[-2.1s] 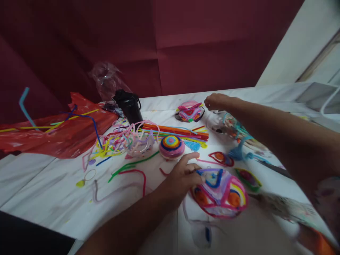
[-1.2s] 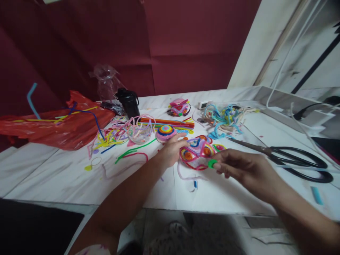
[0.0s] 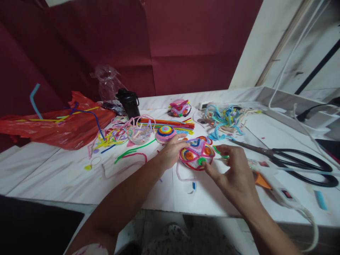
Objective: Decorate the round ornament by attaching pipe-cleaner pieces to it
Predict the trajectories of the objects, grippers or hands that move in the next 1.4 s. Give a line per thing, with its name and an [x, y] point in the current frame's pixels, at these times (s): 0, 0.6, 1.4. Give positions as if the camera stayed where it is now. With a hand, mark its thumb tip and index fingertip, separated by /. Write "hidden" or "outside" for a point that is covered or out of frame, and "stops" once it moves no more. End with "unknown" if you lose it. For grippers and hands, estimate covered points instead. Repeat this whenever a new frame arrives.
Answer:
round ornament with pink pipe-cleaner face: [197, 153] [199, 152] [204, 166]
left hand: [191, 145]/[189, 134] [205, 160]/[187, 125] [210, 169]/[187, 136]
right hand: [207, 160]/[215, 149] [205, 160]/[214, 142] [211, 164]/[218, 149]

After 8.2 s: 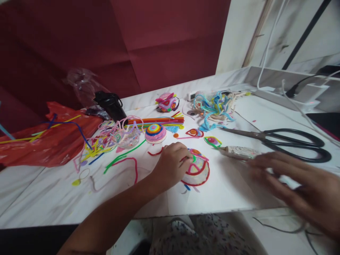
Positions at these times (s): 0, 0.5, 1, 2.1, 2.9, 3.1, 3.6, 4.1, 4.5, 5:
round ornament with pink pipe-cleaner face: [195, 169] [194, 168] [195, 169] [194, 168] [193, 168] [193, 168] [192, 168] [190, 168] [191, 166] [190, 157]
left hand: [189, 158]/[192, 160] [189, 158]/[191, 160] [190, 159]/[190, 163] [188, 169]/[192, 164] [187, 169]/[190, 164] [186, 169]/[190, 163] [184, 166]/[187, 159] [182, 183]/[172, 157] [186, 186]/[178, 159] [183, 175]/[175, 146]
right hand: [258, 173]/[249, 168] [206, 166]/[193, 160] [207, 163]/[192, 159] [208, 163]/[191, 158] [209, 163]/[193, 157] [208, 163]/[193, 156] [208, 162]/[194, 154] [206, 174]/[203, 151] [204, 175]/[204, 148] [199, 174]/[206, 142]

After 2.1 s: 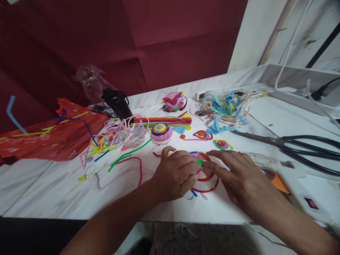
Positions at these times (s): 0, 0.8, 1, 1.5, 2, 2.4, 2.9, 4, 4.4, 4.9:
round ornament with pink pipe-cleaner face: [203, 174] [202, 173] [202, 173] [201, 173] [198, 172] [199, 170] [198, 161] [202, 165] [198, 163] [197, 161]
small green pipe-cleaner coil: [201, 163] [201, 162] [200, 163] [200, 163] [199, 163] [202, 163] [204, 166] [209, 176] [204, 176] [201, 176]
left hand: [196, 174]/[201, 169] [195, 174]/[199, 168] [195, 174]/[199, 168] [192, 170]/[195, 163] [189, 188]/[179, 159] [193, 191]/[185, 162] [190, 180]/[183, 148] [199, 189]/[186, 153] [202, 180]/[180, 145] [201, 180]/[178, 145]
right hand: [220, 169]/[200, 162] [220, 169]/[203, 161] [220, 169]/[203, 160] [219, 168]/[204, 158] [215, 180]/[213, 155] [213, 181]/[214, 153] [209, 180]/[218, 146] [211, 181]/[222, 150] [206, 177]/[217, 149] [208, 177]/[216, 149]

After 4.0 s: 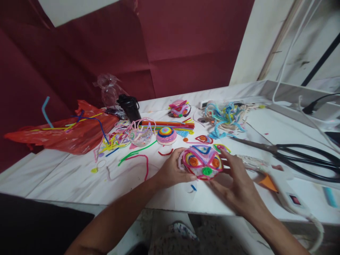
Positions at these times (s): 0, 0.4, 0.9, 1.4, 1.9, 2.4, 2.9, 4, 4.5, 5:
round ornament with pink pipe-cleaner face: [201, 161] [198, 159] [198, 158] [199, 159] [201, 162] [200, 161] [196, 161] [195, 163] [196, 166] [198, 165]
small green pipe-cleaner coil: [207, 171] [203, 171] [201, 170] [201, 171] [201, 173] [200, 173] [198, 172] [199, 177] stops
left hand: [198, 180]/[189, 152] [201, 174]/[183, 145] [200, 174]/[181, 145] [202, 175]/[181, 145] [196, 154]/[190, 151] [197, 156]/[192, 152] [195, 155]/[192, 153] [193, 158]/[194, 154] [194, 160]/[194, 154] [193, 161]/[190, 146]
right hand: [209, 175]/[219, 149] [205, 172]/[214, 147] [206, 170]/[214, 148] [205, 170]/[213, 152] [207, 171]/[216, 150] [207, 171]/[208, 151] [207, 171]/[200, 160] [207, 174]/[201, 163] [209, 177]/[202, 166] [209, 178]/[202, 166]

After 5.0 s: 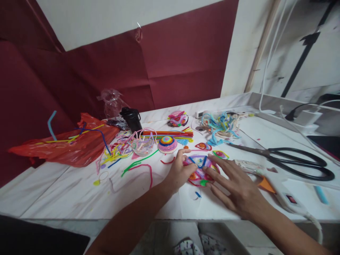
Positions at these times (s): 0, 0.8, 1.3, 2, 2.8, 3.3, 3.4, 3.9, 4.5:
left hand: [197, 166]/[192, 153] [196, 167]/[189, 149] [189, 156]/[187, 148] [188, 156]/[189, 148] [200, 165]/[198, 157] [199, 165]/[197, 161] [198, 165]/[196, 162] [198, 161]/[197, 161] [194, 159]/[193, 161]
right hand: [213, 182]/[205, 171] [211, 183]/[204, 171] [210, 180]/[203, 167] [213, 179]/[208, 167] [214, 180]/[211, 160] [213, 179]/[207, 167] stops

